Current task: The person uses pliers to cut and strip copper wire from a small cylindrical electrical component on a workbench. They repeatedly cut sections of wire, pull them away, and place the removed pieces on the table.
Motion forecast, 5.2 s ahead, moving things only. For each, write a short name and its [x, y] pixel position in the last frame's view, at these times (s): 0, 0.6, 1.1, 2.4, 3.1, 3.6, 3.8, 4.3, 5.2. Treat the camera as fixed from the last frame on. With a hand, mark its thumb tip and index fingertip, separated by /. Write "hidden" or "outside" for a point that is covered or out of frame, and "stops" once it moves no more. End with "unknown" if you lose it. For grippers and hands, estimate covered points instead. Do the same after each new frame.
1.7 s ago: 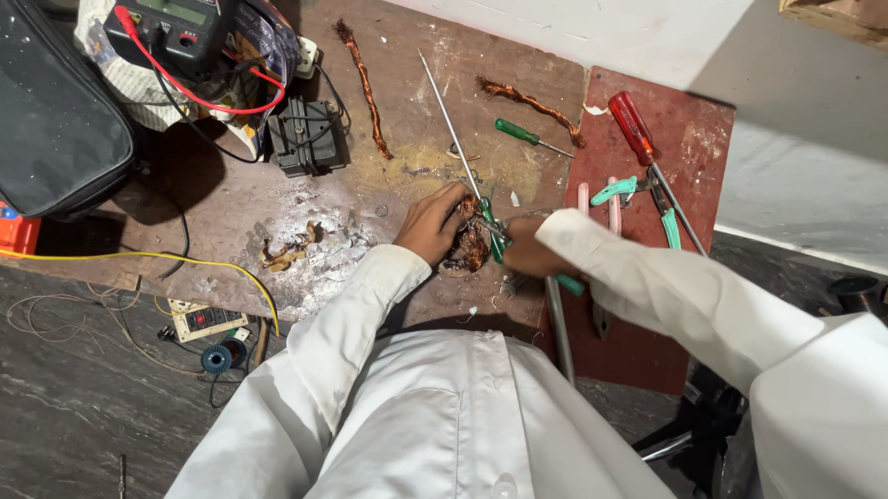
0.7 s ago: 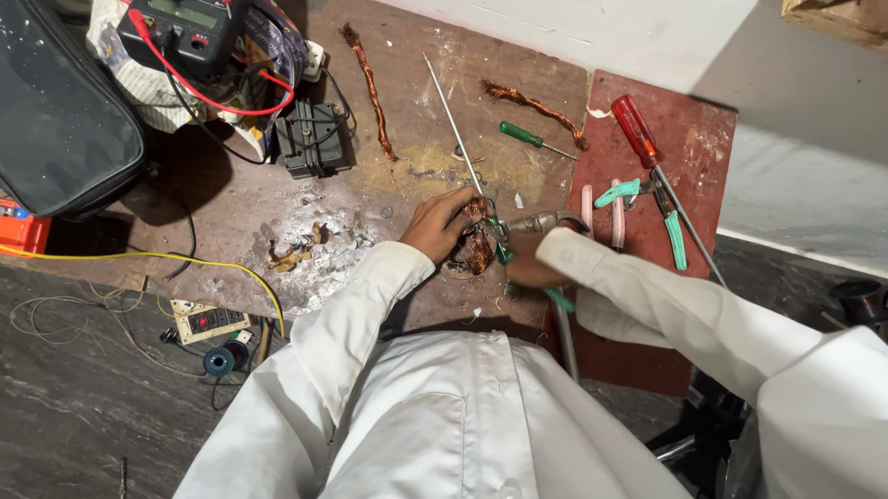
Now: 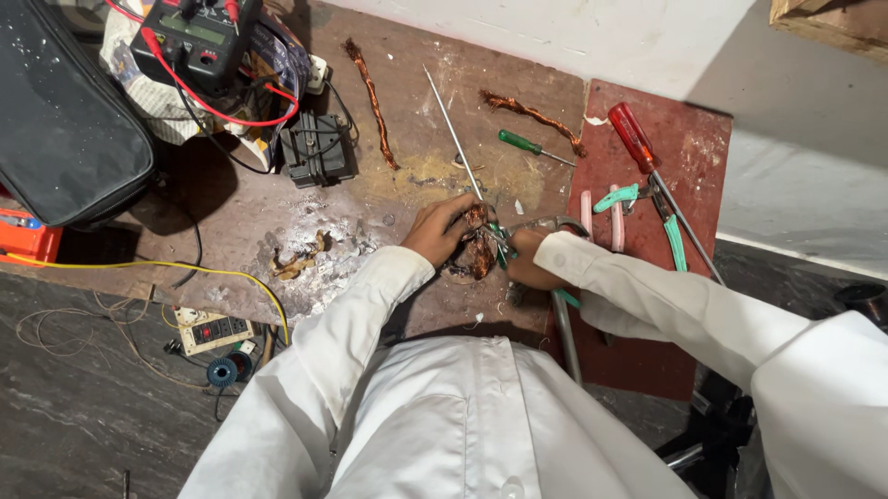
teal-handled cutting pliers: [520, 258] [515, 262] [515, 263] [514, 256] [520, 256] [517, 257] [556, 279] [526, 208] [509, 204]
left hand: [467, 221]/[479, 200] [465, 219]/[476, 195] [465, 217]/[472, 191] [472, 217]/[474, 195] [473, 214]/[475, 194] [475, 214]/[479, 199] [475, 218]/[476, 199] [466, 227]/[484, 202] [458, 208]/[456, 195]
right hand: [515, 262]/[522, 262] [522, 277]/[512, 278] [504, 274]/[513, 272] [514, 272]/[520, 266] [509, 270]/[514, 259] [524, 267]/[527, 245] [547, 275]/[554, 234] [510, 242]/[508, 198] [471, 248]/[485, 226]

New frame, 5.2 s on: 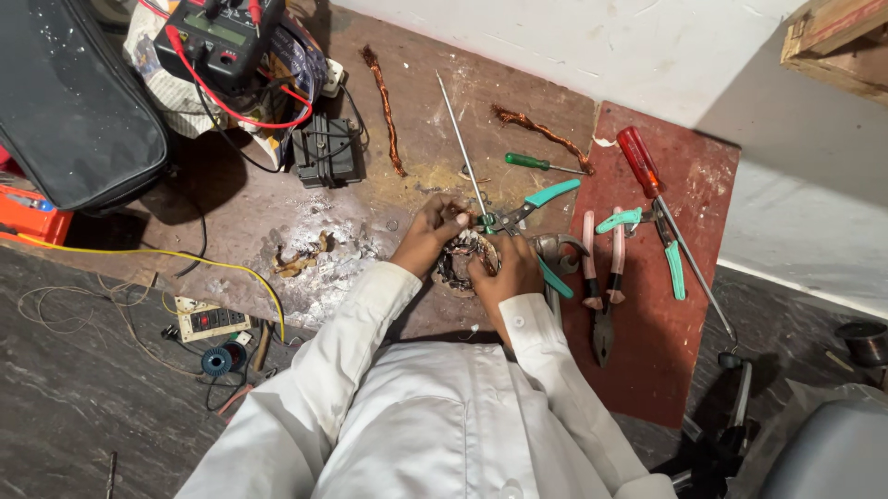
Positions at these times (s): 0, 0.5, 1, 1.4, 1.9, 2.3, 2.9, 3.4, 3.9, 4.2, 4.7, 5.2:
small motor stator with copper windings: [466, 256] [460, 259] [460, 259] [458, 265] [458, 265] [462, 266] [464, 262] [463, 266] [468, 268] [459, 268] [451, 266] [443, 271]
left hand: [464, 219]/[462, 206] [468, 223]/[467, 220] [459, 218]/[466, 215] [456, 241]/[451, 226] [454, 235]/[457, 225] [446, 236]/[455, 229] [476, 272]/[465, 225] [463, 263]/[457, 226] [457, 260]/[461, 227] [450, 252]/[455, 229] [441, 252]/[461, 260] [443, 295]/[438, 244]
right hand: [474, 260]/[489, 239] [470, 261]/[485, 239] [471, 262]/[486, 239] [468, 264]/[484, 241] [461, 228]/[458, 209] [490, 221]/[483, 217] [474, 249]/[463, 220] [492, 238]/[468, 230] [493, 247]/[482, 235] [513, 253]/[516, 223] [465, 299]/[484, 254] [458, 300]/[464, 265]

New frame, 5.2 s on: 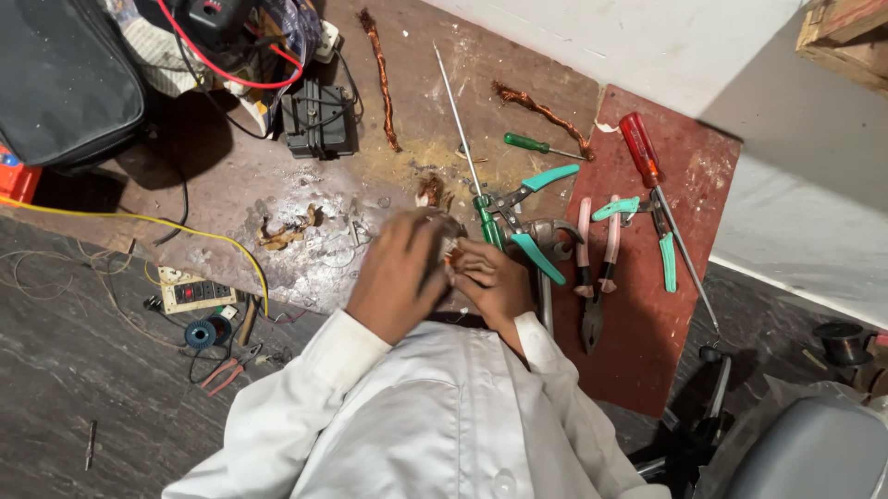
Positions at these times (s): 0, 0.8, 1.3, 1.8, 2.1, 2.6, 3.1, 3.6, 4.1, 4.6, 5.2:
small motor stator with copper windings: [441, 249] [411, 258] [409, 254] [431, 235] [438, 234] [450, 237] [454, 240] [459, 247] [463, 246] [458, 250] [453, 233]
left hand: [441, 273]/[438, 220] [402, 301]/[393, 242] [410, 275]/[397, 224] [431, 240]/[426, 205] [443, 233]/[430, 202] [456, 257]/[444, 212] [445, 262]/[447, 217] [444, 256]/[448, 217] [449, 264]/[454, 225] [441, 261]/[451, 224] [464, 239]/[438, 212]
right hand: [454, 280]/[462, 245] [434, 283]/[435, 262] [426, 277]/[421, 261] [454, 254]/[452, 241] [473, 237]/[474, 245] [467, 245]/[458, 256] [466, 250]/[455, 264] [480, 260]/[476, 269] [471, 261]/[463, 269] [471, 275]/[479, 272] [466, 266]/[465, 265]

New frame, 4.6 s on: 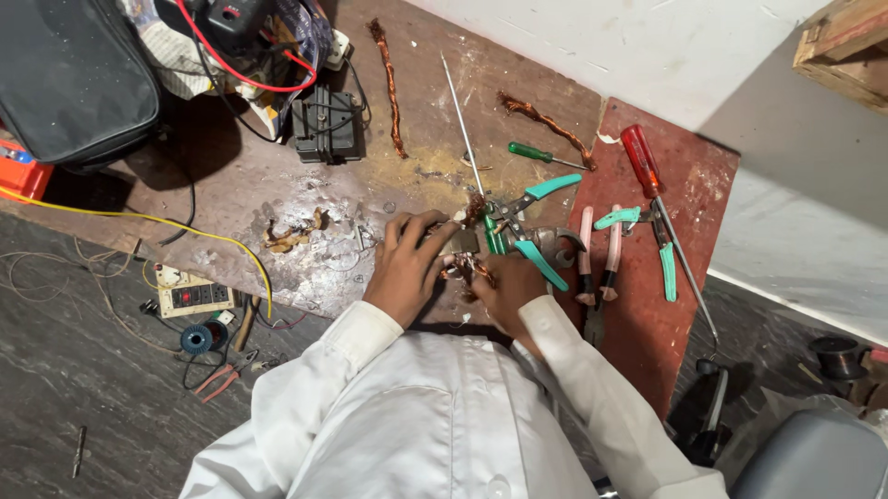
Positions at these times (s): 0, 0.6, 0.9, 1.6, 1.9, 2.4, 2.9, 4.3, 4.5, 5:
small motor stator with copper windings: [462, 251] [458, 233] [447, 229] [450, 226] [440, 229] [435, 239] [430, 241] [431, 245] [427, 258] [442, 245]
left hand: [445, 262]/[456, 225] [468, 240]/[443, 213] [468, 224]/[434, 197] [471, 235]/[444, 200] [465, 235]/[430, 190] [438, 212]/[420, 203] [417, 190]/[424, 207] [422, 227]/[430, 186] [412, 244]/[412, 216] [426, 249]/[419, 258]
right hand: [474, 276]/[482, 273] [470, 267]/[469, 266] [471, 264]/[477, 265] [467, 256]/[466, 260] [458, 265]/[463, 271] [460, 265]/[457, 275] [456, 269]/[458, 291] [472, 262]/[467, 268] [480, 237]/[481, 228] [442, 264]/[476, 243]

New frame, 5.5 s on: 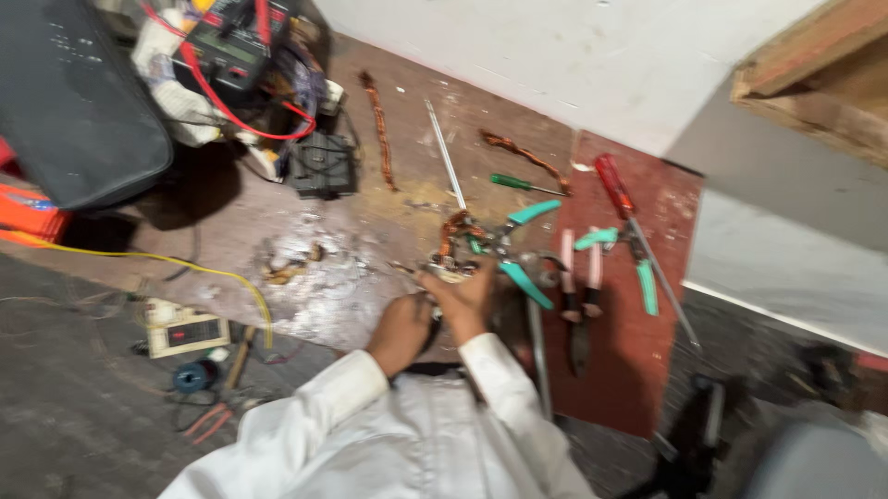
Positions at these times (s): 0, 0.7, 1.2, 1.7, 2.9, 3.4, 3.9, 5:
small motor stator with copper windings: [447, 274] [442, 271] [443, 266] [424, 248] [442, 238] [455, 243] stops
twisted bundle of copper wire: hidden [448, 238] [460, 223] [425, 220] [486, 173] [483, 166] [469, 204] [462, 182]
left hand: [428, 302]/[425, 311] [424, 309]/[424, 324] [436, 288]/[439, 292] [413, 289]/[422, 299] [439, 196]/[439, 187] [450, 188]/[442, 184] [453, 203]/[463, 191] [452, 185]/[445, 182]
right hand: [418, 279]/[471, 260] [418, 271]/[462, 259] [417, 246]/[477, 237] [405, 244]/[433, 243] [437, 225]/[460, 236] [476, 202]/[489, 172] [458, 226]/[457, 224] [498, 204]/[505, 174]

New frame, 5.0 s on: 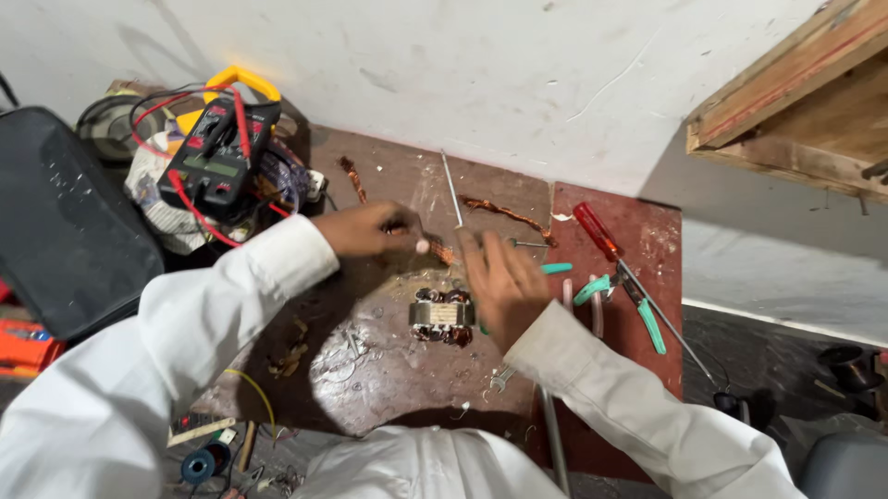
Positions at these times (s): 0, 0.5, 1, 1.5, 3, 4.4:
teal-handled cutting pliers: [545, 274] [545, 274] [545, 274] [545, 274] [545, 274] [487, 276]
twisted bundle of copper wire: [434, 248] [476, 240] [454, 275] [480, 207] [381, 226] [381, 226]
left hand: [424, 256]/[418, 252] [436, 252]/[430, 276] [433, 264]/[427, 249] [399, 236]/[386, 233] [436, 284]/[426, 288] [413, 316]/[387, 292]
right hand: [466, 274]/[466, 245] [458, 276]/[464, 250] [462, 280]/[464, 292] [493, 227]/[488, 215] [472, 336]/[469, 330] [519, 320]/[515, 286]

